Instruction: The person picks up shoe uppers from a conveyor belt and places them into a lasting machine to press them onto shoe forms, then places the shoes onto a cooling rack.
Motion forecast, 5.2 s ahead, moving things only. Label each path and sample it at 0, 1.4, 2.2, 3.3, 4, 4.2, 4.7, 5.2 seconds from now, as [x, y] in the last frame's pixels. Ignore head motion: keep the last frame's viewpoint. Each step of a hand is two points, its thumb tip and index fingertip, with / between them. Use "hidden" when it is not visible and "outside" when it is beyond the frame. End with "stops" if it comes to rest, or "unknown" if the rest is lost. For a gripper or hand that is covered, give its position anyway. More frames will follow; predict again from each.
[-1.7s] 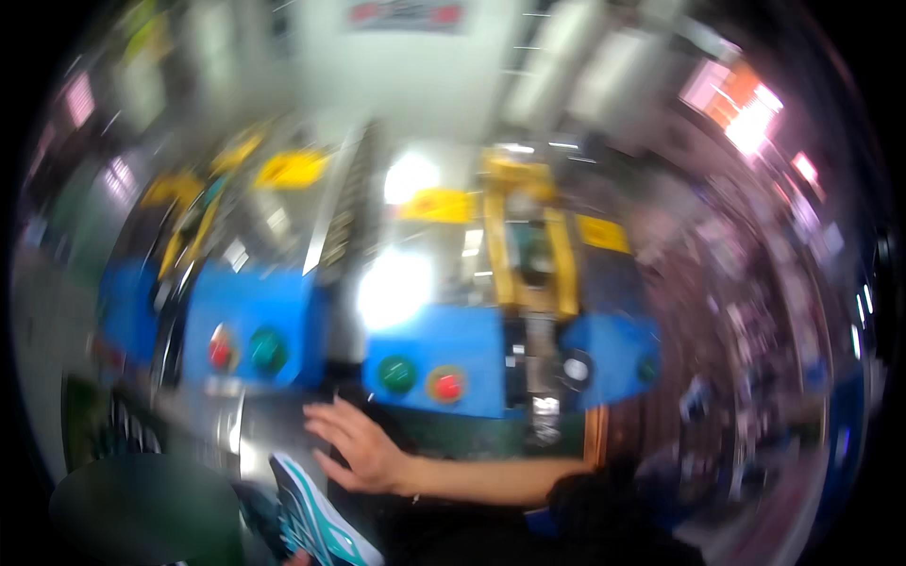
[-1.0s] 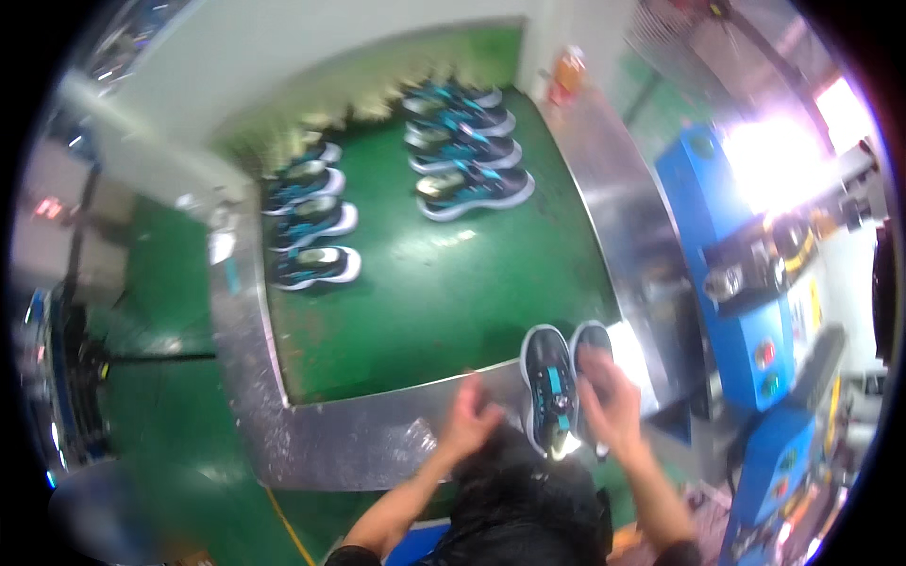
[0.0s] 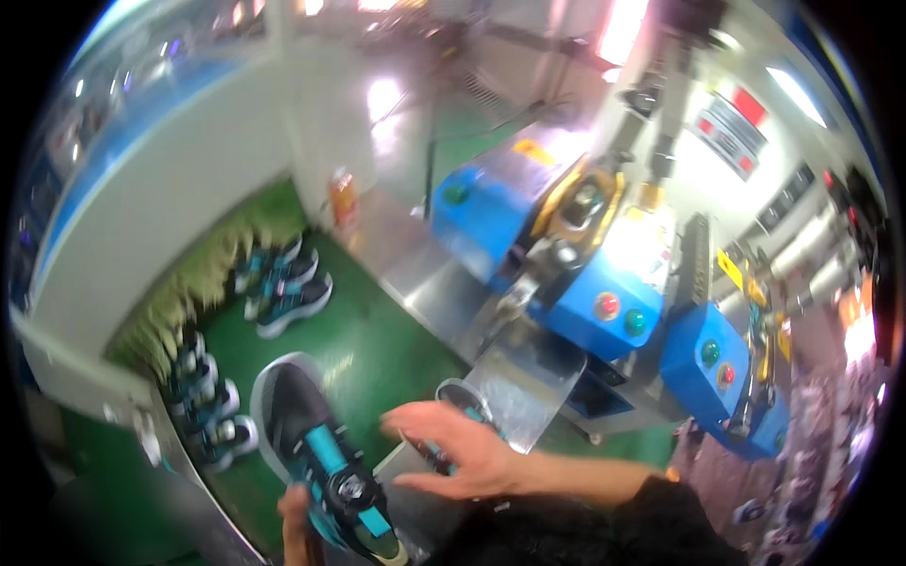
black and teal sneaker: [323, 456] [578, 196] [584, 203] [584, 203] [584, 203] hidden hidden hidden
black and teal sneaker: [582, 202] [451, 198] [518, 301] [549, 309] [666, 480] [619, 505] outside hidden
left hand: [295, 489]/[330, 456] [410, 241]/[402, 238] [530, 395]/[494, 374] [542, 385]/[512, 359] [618, 499]/[604, 455] [560, 464]/[564, 459] [671, 547]/[663, 535] unknown
right hand: [406, 496]/[387, 439] [593, 189]/[593, 198] [524, 222]/[529, 201] [621, 352]/[625, 309] [585, 483]/[543, 498] [558, 490]/[517, 495] outside unknown

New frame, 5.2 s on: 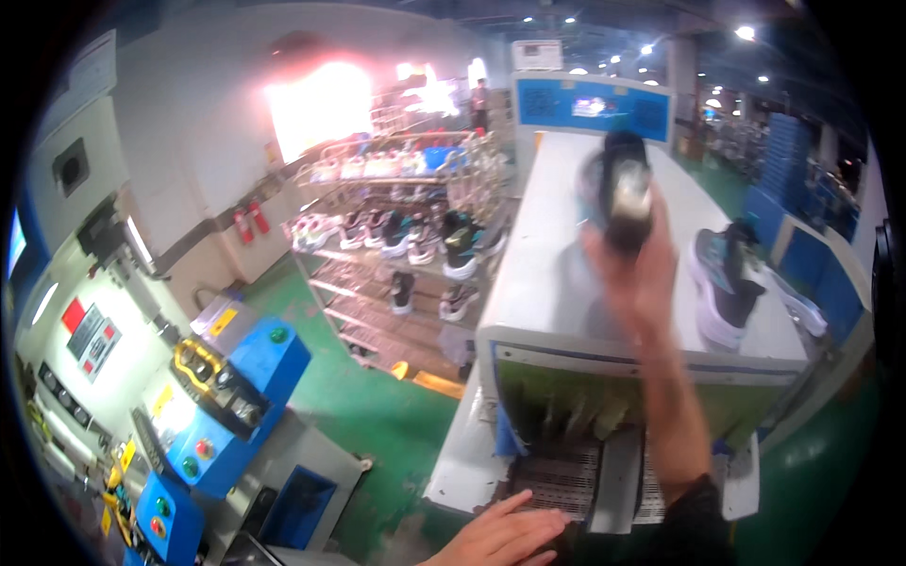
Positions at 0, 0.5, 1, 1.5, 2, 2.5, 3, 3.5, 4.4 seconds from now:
black and teal sneaker: hidden hidden hidden hidden hidden [250, 429] [304, 383] [211, 359] [195, 373]
black and teal sneaker: hidden hidden hidden hidden hidden [171, 360] [206, 349] [152, 404] [226, 523]
left hand: [547, 554]/[564, 529] outside unknown
right hand: [602, 230]/[645, 178] [327, 518]/[308, 492] unknown

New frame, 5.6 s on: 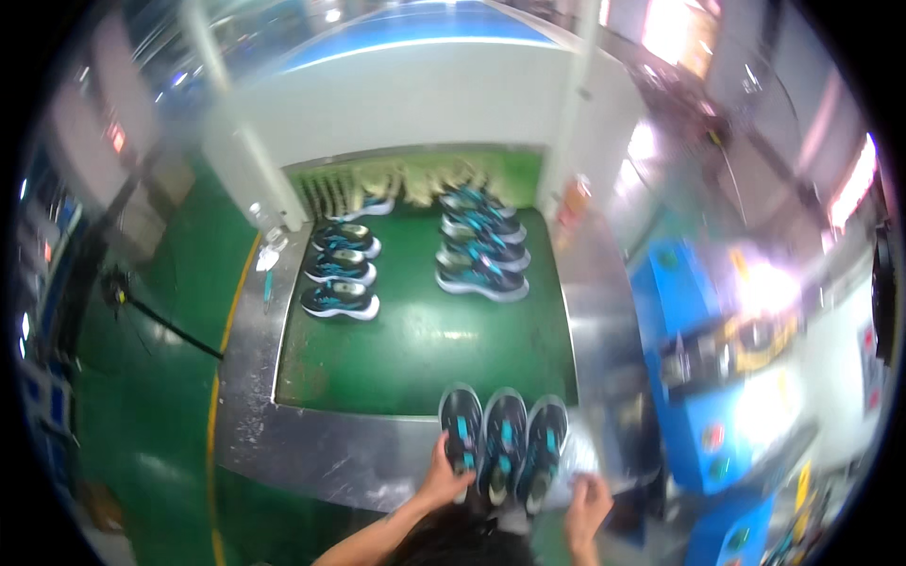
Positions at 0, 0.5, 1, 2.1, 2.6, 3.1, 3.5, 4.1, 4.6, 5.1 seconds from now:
black and teal sneaker: hidden hidden hidden [744, 314] [647, 254] [583, 307] [626, 351] [590, 534] [326, 408] outside
black and teal sneaker: [460, 436] [445, 429] [445, 429] [445, 429] [445, 429] [445, 429] [445, 429] [445, 429] [437, 413] outside
black and teal sneaker: [481, 279] [470, 284] [396, 350] [725, 394] [745, 309] [748, 315] [747, 333] [747, 333] hidden hidden
left hand: [475, 468]/[446, 430] [342, 395]/[342, 388] [361, 337]/[390, 356] [743, 316]/[744, 297] [619, 230]/[624, 236] [581, 331]/[564, 320] [605, 354]/[605, 341] outside/[639, 527] [287, 353]/[308, 356] [510, 542]/[526, 541]
right hand: [581, 478]/[580, 475] [466, 288]/[467, 263] [423, 346]/[408, 320] [739, 423]/[741, 422] [763, 306]/[754, 303] [745, 307]/[760, 318] [706, 450]/[736, 427] [605, 551]/[568, 528] [418, 418]/[442, 404] outside

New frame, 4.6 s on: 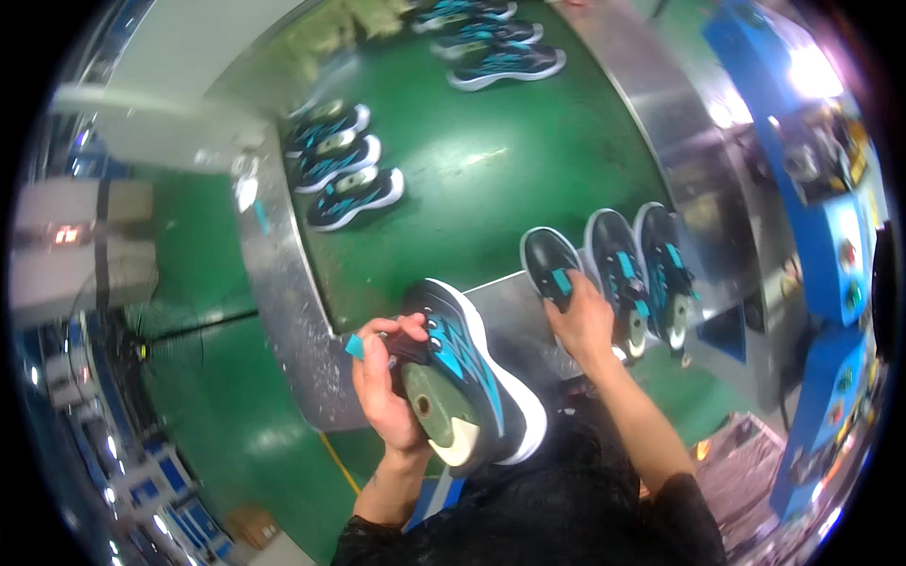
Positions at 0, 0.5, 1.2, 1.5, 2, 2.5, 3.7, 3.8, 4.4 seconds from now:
black and teal sneaker: [460, 379] [688, 483] outside outside hidden hidden hidden hidden hidden
black and teal sneaker: [559, 283] outside outside outside hidden hidden hidden hidden hidden
black and teal sneaker: [354, 198] [354, 198] [354, 198] [354, 198] [354, 198] [354, 198] [760, 381] [777, 410] [780, 489]
left hand: [363, 343]/[397, 325] [758, 482]/[750, 457] outside outside [613, 464]/[620, 465] [369, 350]/[368, 348] [809, 433]/[806, 405] [809, 464]/[810, 431] [849, 394]/[860, 367]
right hand: [548, 304]/[571, 274] [711, 559]/[726, 537] outside outside unknown

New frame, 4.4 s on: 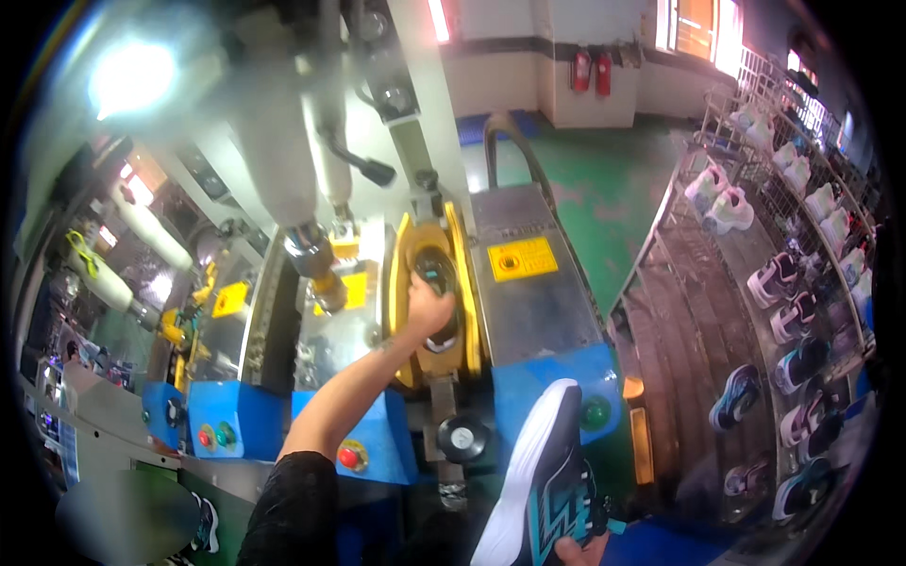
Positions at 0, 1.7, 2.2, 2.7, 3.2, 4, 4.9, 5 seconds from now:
black and teal sneaker: [435, 294] [311, 536] outside outside stops
black and teal sneaker: hidden hidden [189, 369] [189, 369] [189, 369] [189, 369] [161, 368] [154, 379]
black and teal sneaker: [549, 488] [402, 311] [402, 311] [402, 311] [402, 311] [402, 311] hidden hidden
black and teal sneaker: [201, 538] [201, 538] [201, 538] [201, 538] [211, 558] [189, 565] [146, 423] [143, 420]
left hand: [446, 303]/[412, 278] [299, 558]/[298, 546] outside outside outside outside/[188, 559] [154, 376]/[163, 372] [147, 390]/[156, 385]
right hand: [556, 543]/[572, 510] [279, 446]/[270, 424] outside outside outside/[193, 557] outside/[195, 561] [168, 451]/[184, 434] [165, 437]/[179, 427]

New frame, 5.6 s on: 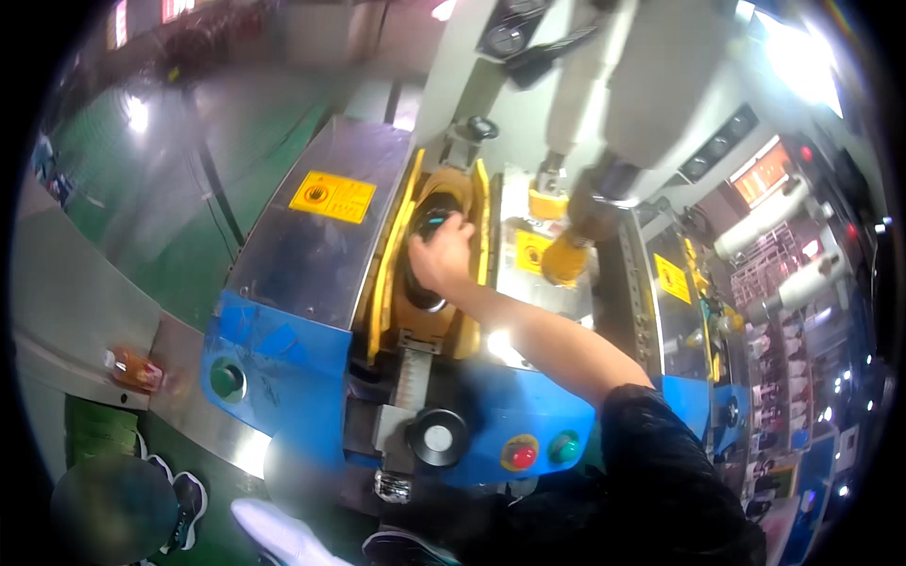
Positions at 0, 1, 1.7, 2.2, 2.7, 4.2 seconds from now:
black and teal sneaker: [435, 561] [435, 561] [435, 561] hidden hidden [454, 563]
black and teal sneaker: [290, 538] outside hidden hidden outside hidden
black and teal sneaker: [432, 248] [650, 564] hidden hidden hidden hidden
right hand: [419, 241]/[450, 224] outside outside outside unknown

